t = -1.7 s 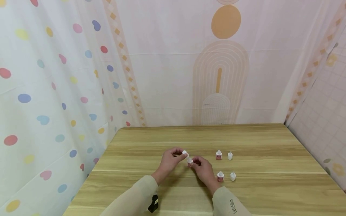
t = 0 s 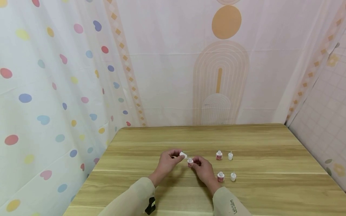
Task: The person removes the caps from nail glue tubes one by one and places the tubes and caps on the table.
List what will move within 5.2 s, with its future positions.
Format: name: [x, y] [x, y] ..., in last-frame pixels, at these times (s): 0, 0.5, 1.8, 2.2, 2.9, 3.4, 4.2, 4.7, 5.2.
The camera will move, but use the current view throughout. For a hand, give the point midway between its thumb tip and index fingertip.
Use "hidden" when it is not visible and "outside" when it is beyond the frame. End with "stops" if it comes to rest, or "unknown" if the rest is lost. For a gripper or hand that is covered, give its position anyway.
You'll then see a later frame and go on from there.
white nail glue cap with brush: [183, 155] [182, 152] [183, 147] stops
left hand: [176, 154] [174, 150] [175, 147] stops

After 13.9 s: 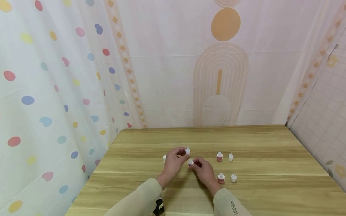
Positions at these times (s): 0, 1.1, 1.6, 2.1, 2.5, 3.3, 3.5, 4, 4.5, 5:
white nail glue cap with brush: [188, 151] [189, 161] [188, 163] [189, 167] [190, 169] [191, 173] stops
left hand: [181, 151] [182, 160] [182, 164] [182, 167] [183, 170] [184, 175] stops

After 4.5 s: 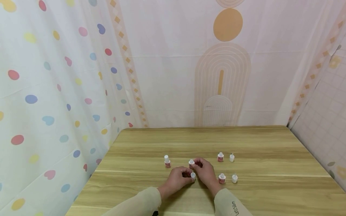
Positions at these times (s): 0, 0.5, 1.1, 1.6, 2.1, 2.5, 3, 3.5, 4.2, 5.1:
left hand: [186, 176] [186, 176] [182, 175] [178, 165] [166, 149] [160, 146] [157, 149] [157, 152] [158, 155] [159, 156]
right hand: [184, 163] [184, 164] [186, 162] [186, 156] [180, 147] [169, 151] [161, 160] [163, 160] [162, 160] [160, 161]

